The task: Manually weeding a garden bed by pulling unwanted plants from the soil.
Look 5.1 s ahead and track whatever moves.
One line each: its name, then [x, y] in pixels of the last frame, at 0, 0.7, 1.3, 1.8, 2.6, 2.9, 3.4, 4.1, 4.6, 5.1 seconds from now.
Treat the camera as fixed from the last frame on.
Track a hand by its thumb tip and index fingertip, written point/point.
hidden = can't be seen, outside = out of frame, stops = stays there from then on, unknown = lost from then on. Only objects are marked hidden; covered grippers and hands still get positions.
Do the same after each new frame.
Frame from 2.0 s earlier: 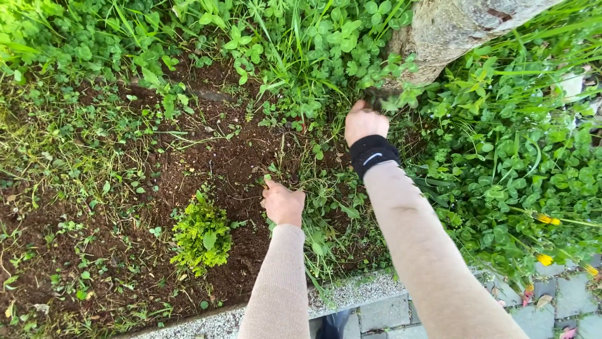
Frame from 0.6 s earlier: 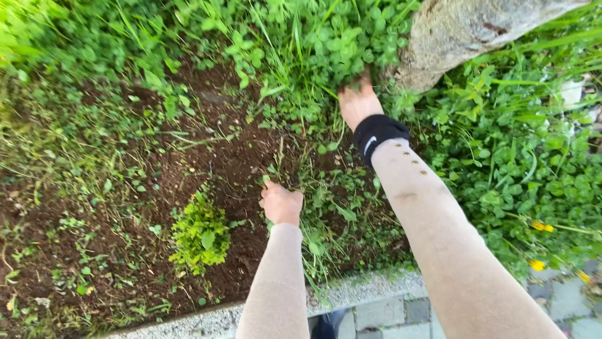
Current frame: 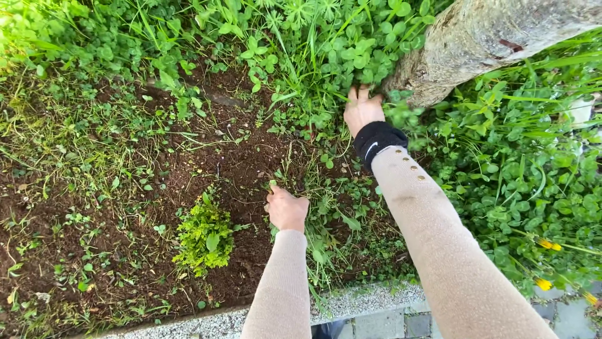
bunch of pulled weeds: [317, 226] [317, 223] [320, 226] [319, 221] [317, 215] [321, 216] [319, 215] [311, 228] [311, 229] [307, 238]
weed clump with soil-covered root ball: hidden hidden hidden [344, 79] [339, 91] [344, 102] [369, 145] [370, 157] [400, 168] [335, 187]
left hand: [297, 206]/[273, 190] [297, 203]/[272, 187] [300, 202]/[277, 189] [296, 203]/[273, 186] [297, 198]/[272, 181] [300, 198]/[274, 182] [303, 206]/[279, 192] [304, 216]/[281, 217] [305, 223]/[282, 222] [299, 220]/[281, 221]
right hand: [357, 112]/[358, 107] [351, 133]/[359, 131] [297, 136]/[283, 132] [305, 83]/[307, 72] [308, 100]/[311, 90] [312, 112]/[316, 104] [376, 163]/[384, 155] [382, 163]/[384, 154] [405, 176]/[412, 170] [343, 202]/[353, 195]

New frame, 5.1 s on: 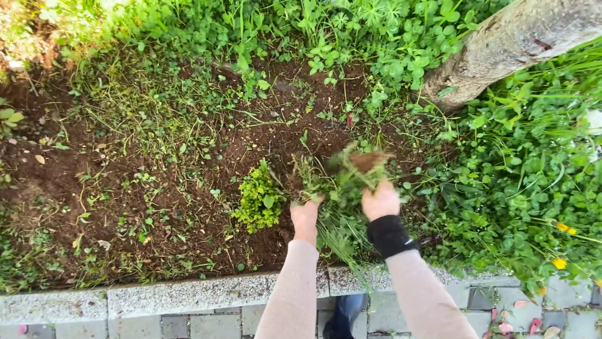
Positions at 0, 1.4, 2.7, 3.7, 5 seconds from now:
bunch of pulled weeds: [329, 215] [331, 215] [319, 190] [326, 190] [324, 200]
left hand: [325, 197]/[306, 198] [325, 202]/[310, 209] [304, 189]/[294, 187] [311, 188]/[286, 190] [308, 185]/[300, 189]
right hand: [364, 188]/[373, 184] [287, 134]/[288, 133] [251, 103]/[257, 100] [294, 134]/[300, 139] [363, 138]/[359, 112]

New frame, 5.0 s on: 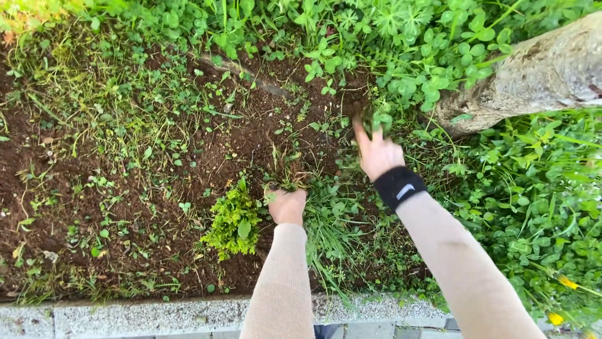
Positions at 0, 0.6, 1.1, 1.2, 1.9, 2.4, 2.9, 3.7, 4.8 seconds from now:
bunch of pulled weeds: [318, 215] [316, 214] [317, 218] [317, 216] [315, 217] [315, 217] [324, 203] [323, 208] [322, 215]
handful of torn clover: hidden hidden hidden hidden hidden hidden [406, 102] [368, 150] [397, 112]
left hand: [302, 198]/[292, 202] [304, 198]/[291, 203] [304, 199]/[291, 204] [303, 200]/[290, 205] [302, 200]/[289, 206] [306, 197]/[292, 203] [319, 182]/[299, 183] [312, 190]/[306, 194] [314, 191]/[306, 198]
right hand: [362, 150]/[360, 123] [353, 131]/[361, 134] [353, 135]/[357, 122] [362, 126]/[358, 103] [373, 105]/[375, 104] [357, 175]/[365, 167] [383, 116]/[387, 105] [363, 167]/[372, 150] [390, 127]/[391, 125]

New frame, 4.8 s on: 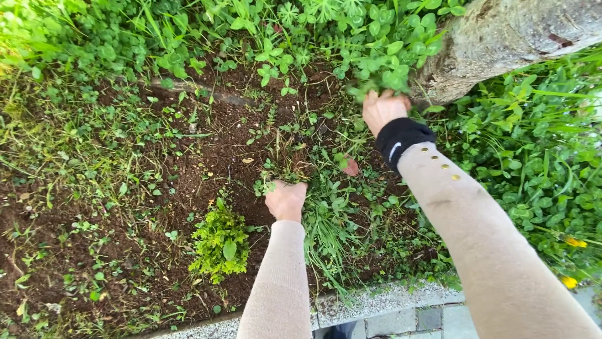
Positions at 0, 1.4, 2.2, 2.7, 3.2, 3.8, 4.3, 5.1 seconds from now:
bunch of pulled weeds: [318, 212] [318, 210] [319, 213] [320, 215] [316, 216] [304, 225] [302, 200] [328, 216]
handful of torn clover: [381, 87] [351, 135] [339, 137] [322, 113] [301, 128] hidden hidden hidden
left hand: [306, 189]/[299, 197] [300, 189]/[297, 194] [302, 189]/[285, 192] [305, 187]/[284, 194] [306, 190]/[274, 192] [332, 171]/[288, 133] [307, 140]/[273, 111] [325, 178]/[284, 160]
right hand: [376, 105]/[377, 102] [330, 150]/[333, 125] [336, 154]/[331, 136] [324, 120]/[327, 102] [297, 137]/[287, 118] [366, 151]/[373, 132] [364, 134]/[368, 120] [351, 156]/[362, 135]

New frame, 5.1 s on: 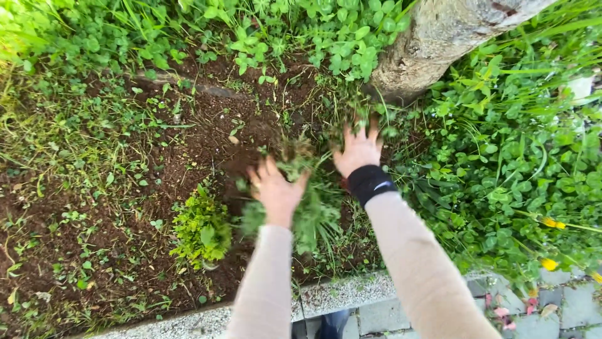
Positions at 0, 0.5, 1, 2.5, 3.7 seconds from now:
bunch of pulled weeds: [301, 202] [290, 175] stops
grassy weed with stringy roots: hidden hidden hidden [376, 112] [379, 127]
left hand: [307, 170]/[268, 154] [351, 156]/[302, 128] [364, 177]/[347, 128] [387, 119]/[377, 125] [390, 135]/[381, 136]
right hand: [335, 149]/[346, 128] [382, 126]/[422, 123] [385, 126]/[394, 129] [385, 128]/[384, 112] [386, 120]/[384, 133]

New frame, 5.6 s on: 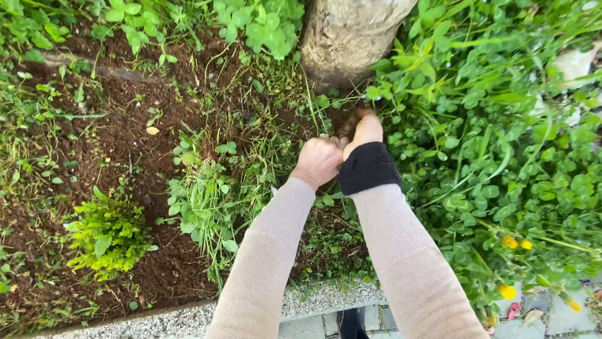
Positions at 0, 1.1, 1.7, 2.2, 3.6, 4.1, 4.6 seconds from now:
bunch of pulled weeds: [207, 196] [207, 196] [215, 208] [196, 188] stops
grassy weed with stringy roots: [339, 132] [320, 145] [253, 161] hidden hidden hidden hidden
left hand: [337, 154]/[340, 145] [314, 199]/[304, 196] [237, 197]/[237, 179] [293, 138]/[300, 115] [294, 137]/[284, 147] [275, 97]/[275, 86] [307, 43]/[319, 34]
right hand: [359, 124]/[357, 118] [314, 161]/[315, 156] [260, 193]/[263, 182] [358, 91]/[374, 109] [290, 60]/[283, 66] [288, 114]/[278, 122] [309, 101]/[307, 110]

